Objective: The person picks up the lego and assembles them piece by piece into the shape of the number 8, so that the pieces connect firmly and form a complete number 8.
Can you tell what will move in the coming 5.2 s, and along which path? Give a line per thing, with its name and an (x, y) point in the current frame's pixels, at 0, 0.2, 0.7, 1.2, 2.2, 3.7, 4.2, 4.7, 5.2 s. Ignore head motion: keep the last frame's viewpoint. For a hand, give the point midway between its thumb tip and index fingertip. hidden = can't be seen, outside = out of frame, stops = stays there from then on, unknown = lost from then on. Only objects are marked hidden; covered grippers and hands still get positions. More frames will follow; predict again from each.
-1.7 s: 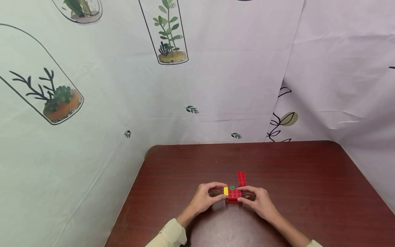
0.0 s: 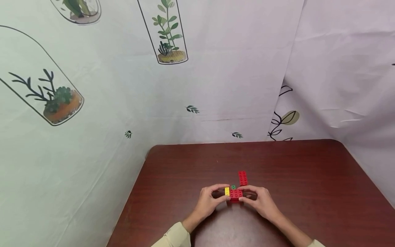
right hand: (237, 197) (236, 197) (237, 197) (239, 191) (232, 188) (232, 186) (231, 186) (233, 185) (235, 188)

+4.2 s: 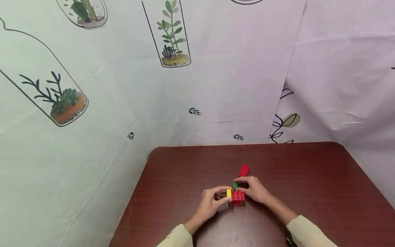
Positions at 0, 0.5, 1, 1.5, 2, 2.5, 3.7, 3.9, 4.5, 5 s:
small green lego brick: (235, 186) (238, 184) (240, 187) (242, 189) (242, 191) stops
right hand: (233, 188) (235, 186) (237, 189) (238, 193) (238, 194) stops

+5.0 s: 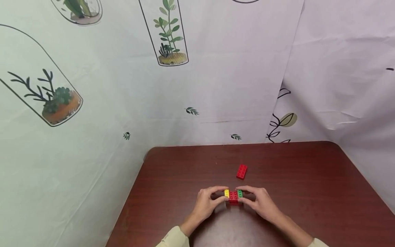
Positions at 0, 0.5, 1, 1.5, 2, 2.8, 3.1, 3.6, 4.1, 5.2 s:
long red lego brick: (242, 172) (242, 172) (242, 172) (242, 172) (242, 172) (243, 170) (244, 170) (240, 175) (236, 176) (230, 175)
left hand: (227, 196) (227, 196) (226, 181) (233, 171) (239, 173) (241, 172) (240, 173) (237, 177) (232, 179) (225, 177)

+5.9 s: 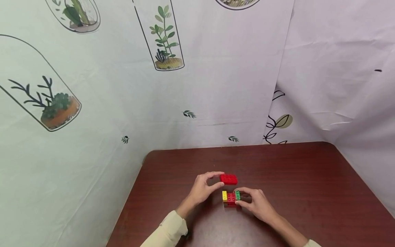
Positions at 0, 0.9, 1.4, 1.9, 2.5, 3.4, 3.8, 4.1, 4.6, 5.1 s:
long red lego brick: (228, 179) (231, 189) (231, 191) stops
left hand: (222, 181) (224, 191) (224, 194) stops

